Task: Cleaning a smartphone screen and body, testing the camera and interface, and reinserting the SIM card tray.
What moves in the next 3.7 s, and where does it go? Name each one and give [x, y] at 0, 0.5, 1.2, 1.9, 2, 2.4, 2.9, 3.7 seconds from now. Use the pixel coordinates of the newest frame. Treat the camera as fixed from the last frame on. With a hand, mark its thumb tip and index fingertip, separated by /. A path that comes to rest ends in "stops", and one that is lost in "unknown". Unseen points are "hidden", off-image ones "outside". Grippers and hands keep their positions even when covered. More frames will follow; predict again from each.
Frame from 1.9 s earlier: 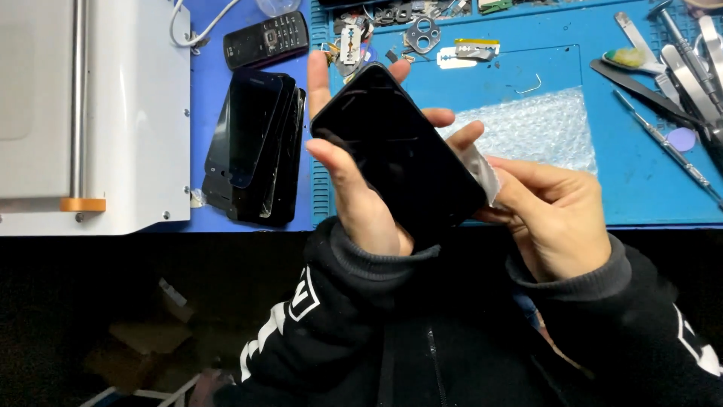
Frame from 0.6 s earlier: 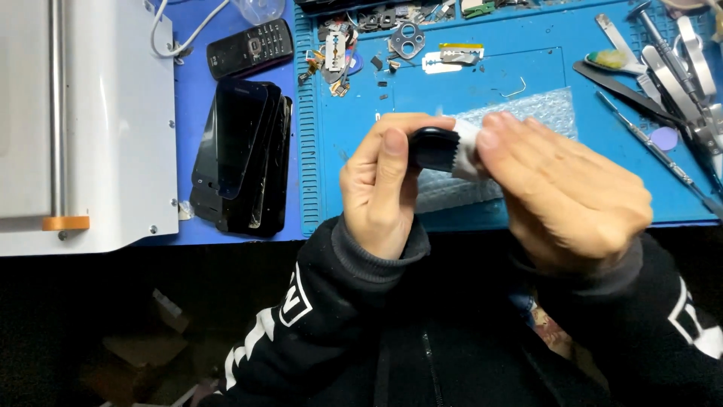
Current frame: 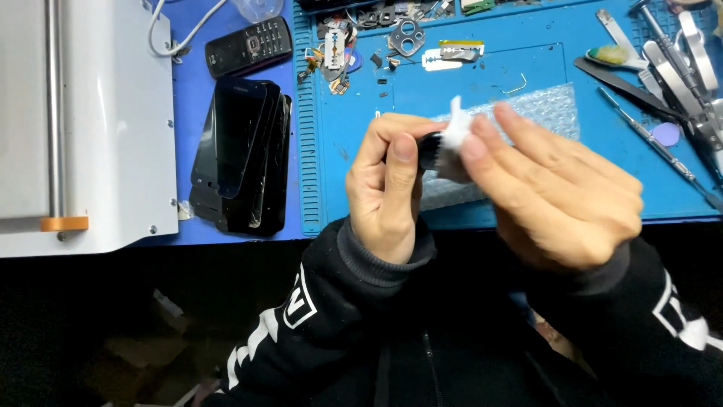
black smartphone: [430, 151] [462, 154] [467, 155] [458, 151] [460, 153] [463, 154] [501, 151] [571, 146]
white cleaning cloth: [454, 141] [464, 147] [524, 164] [522, 156] [538, 168] [606, 153] [472, 141] [643, 144]
left hand: [403, 140]/[431, 140] [406, 147]/[432, 144] [374, 144]/[410, 152] [362, 138]/[387, 149] [359, 137]/[386, 146] [360, 136]/[386, 147] [435, 150]/[461, 158] [553, 102]/[626, 133]
right hand: [501, 144]/[476, 126] [513, 154]/[484, 135] [568, 168]/[545, 144] [562, 172]/[544, 147] [570, 175]/[560, 153] [633, 172]/[641, 146] [520, 160]/[486, 139] [644, 159]/[674, 126]

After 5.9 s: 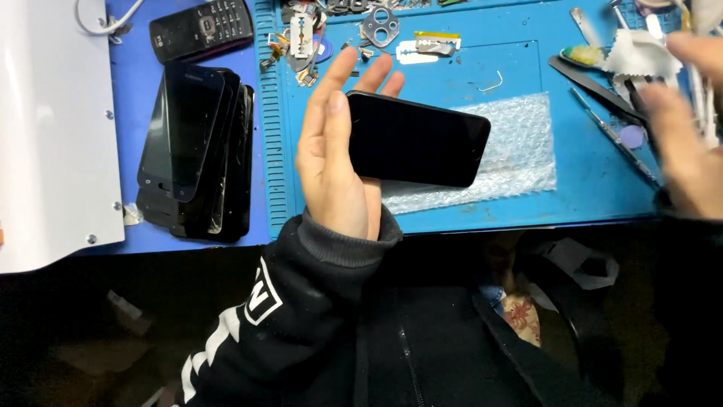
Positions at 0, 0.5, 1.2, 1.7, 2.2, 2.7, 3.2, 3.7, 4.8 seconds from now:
black smartphone: [416, 140] [408, 158] [445, 143] [459, 137] [473, 134] [465, 133] [466, 130] [462, 137] [459, 142]
left hand: [335, 99]/[353, 50] [285, 104]/[334, 98] [384, 150]/[392, 122] [389, 161]/[403, 126] [404, 157]/[417, 124] [400, 155]/[408, 124] [402, 154]/[406, 124] [401, 161]/[405, 132] [401, 165]/[405, 137]
right hand: [661, 100]/[675, 65] [436, 192]/[435, 99] [516, 156]/[493, 103] [524, 73]/[502, 51] [514, 65]/[504, 49] [522, 76]/[524, 45] [518, 66]/[514, 52] [527, 77]/[511, 70] [548, 72]/[551, 76]

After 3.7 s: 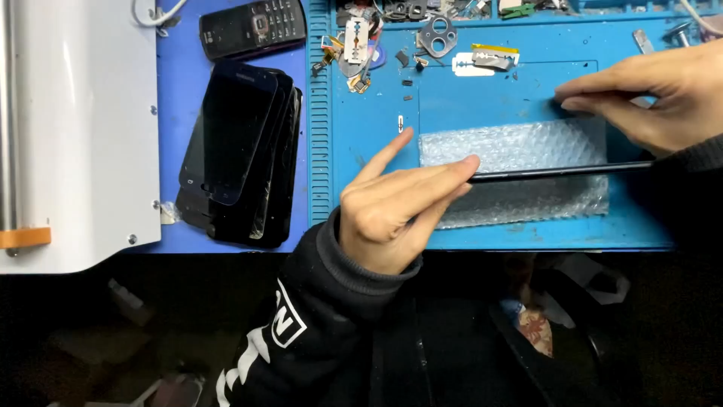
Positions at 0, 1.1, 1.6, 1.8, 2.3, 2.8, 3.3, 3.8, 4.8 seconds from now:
black smartphone: [537, 173] [531, 177] [526, 177] [524, 176] [528, 175] [526, 175] [522, 176] [522, 176] [528, 171]
bent wire ejector pin: hidden hidden hidden hidden [602, 172] [598, 183] [581, 183] [566, 182] hidden
right hand: [579, 104]/[563, 95] [610, 104]/[610, 107] [639, 156]/[615, 146] [625, 162]/[624, 124] [630, 183]/[630, 156] [607, 182]/[609, 180] [603, 207]/[604, 188] [600, 205]/[599, 186] unknown

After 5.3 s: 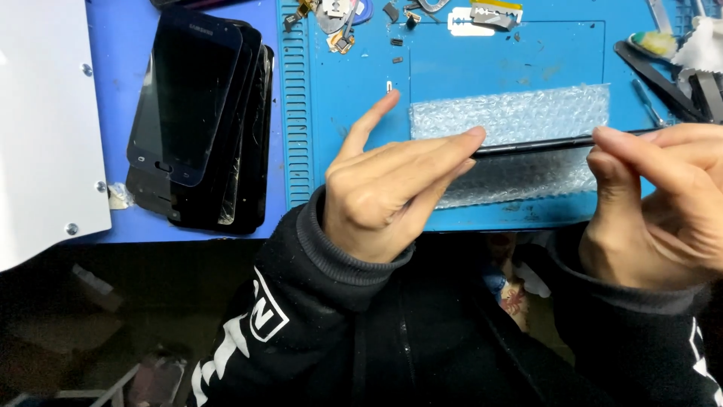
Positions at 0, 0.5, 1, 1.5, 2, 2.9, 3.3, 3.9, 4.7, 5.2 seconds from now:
right hand: [574, 128]/[580, 115] [657, 170]/[672, 147] [590, 178]/[604, 158] [592, 179]/[603, 157] [587, 170]/[593, 150] [599, 165]/[600, 150] [596, 172]/[597, 158] [608, 175]/[616, 155] [600, 175]/[600, 160] unknown

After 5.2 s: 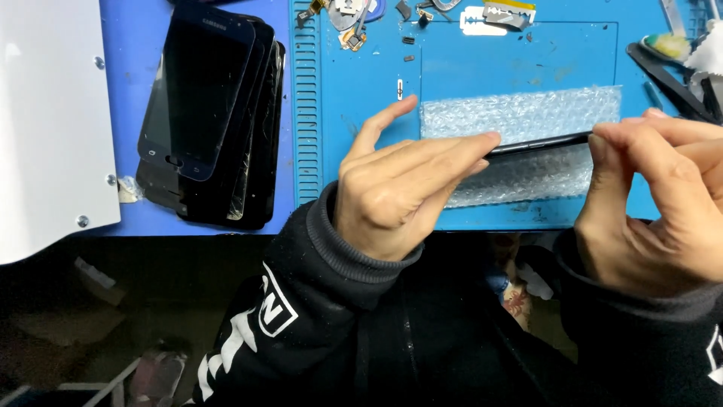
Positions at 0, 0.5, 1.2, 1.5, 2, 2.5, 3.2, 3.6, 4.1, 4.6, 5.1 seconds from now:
black smartphone: [557, 140] [557, 143] [554, 146] [552, 146] [548, 144] [539, 143] stops
left hand: [471, 166]/[494, 138] [474, 165]/[494, 144] [445, 162]/[489, 142] [442, 161]/[490, 139] [452, 161]/[486, 142] [470, 166]/[485, 141] [469, 166]/[487, 141] [471, 167]/[489, 140] [471, 167]/[490, 143] [472, 167]/[488, 140] [465, 166]/[490, 143]

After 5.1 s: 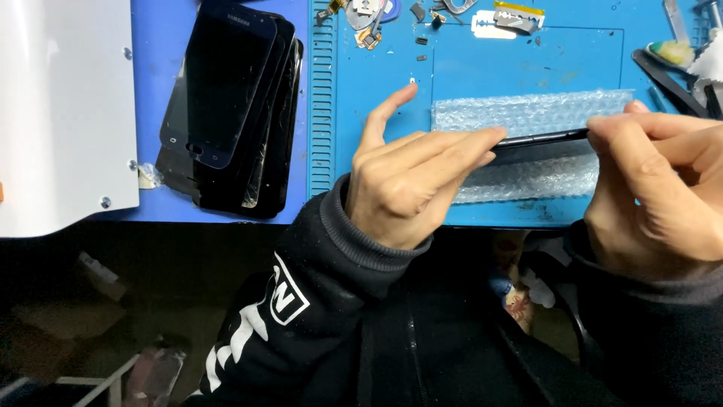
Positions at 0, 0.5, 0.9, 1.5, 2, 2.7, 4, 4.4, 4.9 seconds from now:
black smartphone: [554, 138] [556, 145] [556, 144] [546, 141] [532, 143] [533, 145] [523, 134] [531, 135] [538, 148]
black SIM card tray: hidden hidden hidden hidden [563, 111] [613, 50] [636, 124] [638, 123] [599, 109]
small white SIM card: hidden hidden hidden hidden hidden [531, 193] [456, 52] stops
left hand: [478, 157]/[504, 133] [479, 165]/[503, 143] [484, 163]/[504, 141] [488, 158]/[507, 133] [478, 127]/[492, 106] [464, 126]/[470, 105] [445, 42]/[449, 36] [537, 169]/[518, 87] [516, 197]/[532, 118]
right hand: [606, 133]/[601, 125] [586, 49]/[577, 43] [586, 64]/[555, 54] [621, 141]/[594, 116] [605, 125]/[582, 102] [643, 54]/[632, 40] [665, 135]/[657, 111] [668, 132]/[663, 108] [629, 115]/[629, 89]

